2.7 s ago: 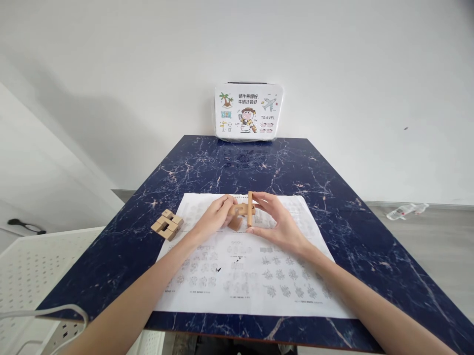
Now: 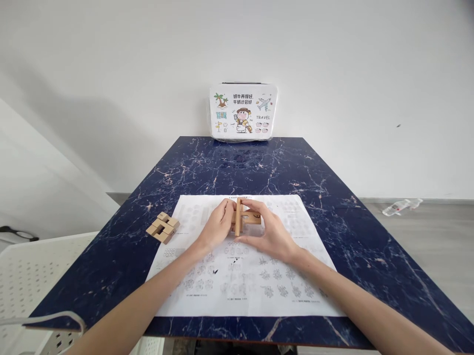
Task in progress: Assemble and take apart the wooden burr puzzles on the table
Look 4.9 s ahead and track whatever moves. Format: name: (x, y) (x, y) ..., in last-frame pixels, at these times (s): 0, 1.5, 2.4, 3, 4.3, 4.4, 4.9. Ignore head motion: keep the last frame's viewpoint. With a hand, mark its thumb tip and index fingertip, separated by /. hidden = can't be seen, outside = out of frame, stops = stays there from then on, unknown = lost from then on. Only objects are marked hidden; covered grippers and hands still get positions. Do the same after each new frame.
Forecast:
large wooden cross burr puzzle: (244, 217) (229, 194) (234, 193) (238, 196) (258, 197) (264, 192) (284, 189)
slotted wooden puzzle piece: (238, 217) (249, 204) (255, 199) (257, 196) hidden hidden hidden
left hand: (235, 201)/(237, 213) (225, 191)/(224, 199) (241, 201)/(248, 200) (243, 204)/(252, 205) (254, 218)/(260, 230) stops
right hand: (235, 240)/(241, 202) (243, 216)/(253, 194) (249, 213)/(256, 186) (253, 209)/(257, 182) (256, 206)/(260, 188) (259, 202)/(266, 185) (272, 195)/(290, 179)

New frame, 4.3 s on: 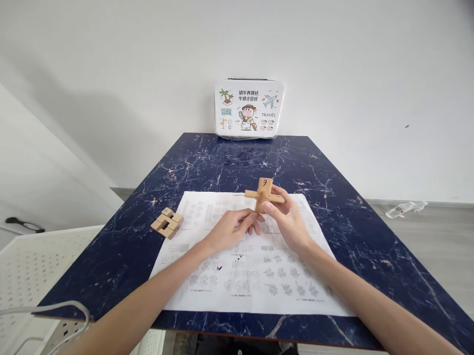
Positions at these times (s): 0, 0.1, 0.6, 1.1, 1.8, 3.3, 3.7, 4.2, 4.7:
large wooden cross burr puzzle: (264, 194) (270, 189) (289, 187) stops
small light wooden burr puzzle: (167, 223) (167, 223) (167, 223) (167, 223) (169, 221) (241, 221) (240, 218) stops
left hand: (260, 215)/(264, 227) (260, 216)/(265, 225) (260, 218)/(264, 227) (244, 205)/(246, 208) (188, 225)/(167, 206) (237, 236)/(237, 212) (235, 230)/(237, 204) (237, 225)/(235, 197) (237, 232)/(241, 210)
right hand: (262, 203)/(266, 186) (265, 199)/(272, 182) (277, 192)/(295, 177) (258, 215)/(251, 212) (257, 216)/(250, 217) (246, 241)/(245, 209) (249, 228)/(250, 205) (250, 225)/(251, 197) (248, 230)/(245, 201)

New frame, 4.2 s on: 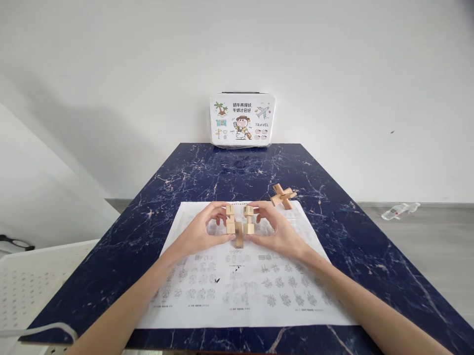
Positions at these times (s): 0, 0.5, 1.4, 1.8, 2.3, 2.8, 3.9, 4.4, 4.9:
small light wooden burr puzzle: (238, 226) (239, 227) (238, 243) (238, 246) (237, 250) (237, 251) (220, 212) stops
small notched wooden puzzle piece: (239, 235) (239, 235) (239, 235) (239, 235) (239, 235) (239, 235) (239, 235) (244, 228) (254, 213)
left hand: (234, 236)/(232, 208) (235, 243)/(238, 220) (234, 259)/(245, 236) (234, 263)/(246, 242) (234, 264)/(245, 247) (236, 266)/(246, 252) (214, 212)/(229, 204) (214, 204)/(230, 206) (218, 201)/(228, 203)
right hand: (248, 235)/(248, 207) (245, 240)/(242, 211) (241, 261)/(230, 226) (240, 265)/(227, 229) (240, 267)/(227, 233) (237, 272)/(224, 233) (237, 253)/(237, 216) (241, 240)/(240, 217) (261, 209)/(250, 213)

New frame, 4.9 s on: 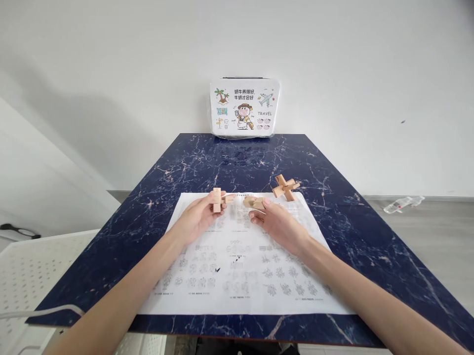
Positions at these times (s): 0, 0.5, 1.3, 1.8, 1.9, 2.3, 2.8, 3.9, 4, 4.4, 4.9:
small light wooden burr puzzle: (219, 200) (232, 216) (236, 222) (239, 219) (239, 218) (239, 220) (241, 219) (240, 227) (241, 227) (259, 199) (266, 197)
small notched wooden puzzle piece: (254, 203) (246, 213) hidden hidden hidden hidden hidden hidden hidden hidden hidden
left hand: (217, 192)/(228, 194) (228, 202)/(232, 212) (230, 207)/(228, 218) (235, 211)/(235, 215) (236, 211)/(236, 213) (236, 214)/(237, 214) (248, 237)/(244, 205) (245, 248)/(249, 217) (245, 248)/(249, 217) (232, 207)/(232, 195) (239, 230)/(236, 233)
right hand: (262, 199)/(250, 203) (250, 207)/(235, 210) (240, 222)/(233, 216) (245, 214)/(232, 216) (246, 213)/(232, 216) (239, 223)/(236, 230) (245, 217)/(234, 224) (248, 217)/(256, 238) (247, 216)/(255, 239) (257, 200)/(259, 208) (241, 220)/(248, 226)

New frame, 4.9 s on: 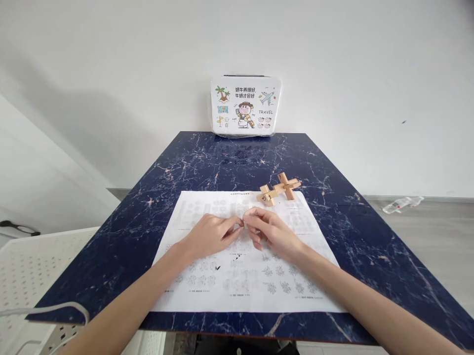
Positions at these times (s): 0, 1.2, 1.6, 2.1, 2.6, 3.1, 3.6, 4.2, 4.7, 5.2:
large wooden cross burr puzzle: (287, 186) (287, 186) (287, 186) (287, 186) (287, 186) (287, 186) (287, 186) (287, 186) (283, 184) (287, 173)
left hand: (239, 228)/(237, 231) (237, 229)/(231, 238) (236, 229)/(230, 238) (237, 229)/(230, 238) (237, 229)/(230, 237) (237, 229)/(231, 237) (236, 229)/(229, 238) (238, 229)/(238, 232) stops
right hand: (242, 218)/(248, 224) (238, 224)/(242, 232) (238, 224)/(242, 233) (237, 224)/(242, 231) (238, 224)/(242, 233) (238, 225)/(242, 232) (238, 224)/(243, 232) (280, 186)/(281, 209) (290, 177)/(295, 195) (290, 182)/(292, 198)

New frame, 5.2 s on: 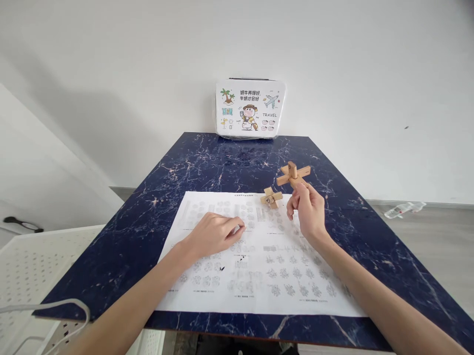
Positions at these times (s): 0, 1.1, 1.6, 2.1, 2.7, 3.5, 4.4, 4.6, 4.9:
large wooden cross burr puzzle: (293, 176) (244, 223) (244, 224) (243, 221) (243, 212) (242, 214) (236, 224) stops
slotted wooden puzzle piece: hidden (245, 224) (246, 227) (245, 222) (240, 215) (240, 218) (246, 224) stops
left hand: (241, 227)/(241, 231) (255, 254)/(248, 204) (253, 258)/(249, 205) (251, 247)/(246, 202) (250, 234)/(242, 201) (249, 238)/(245, 208) (251, 261)/(252, 207) (250, 264)/(253, 206) (248, 250)/(251, 204)
right hand: (296, 184)/(297, 200) (255, 219)/(264, 237) (254, 225)/(253, 241) (256, 217)/(266, 238) (259, 214)/(261, 221) (251, 226)/(254, 233) (245, 236)/(249, 242) (246, 237)/(254, 244) (251, 238)/(265, 245)

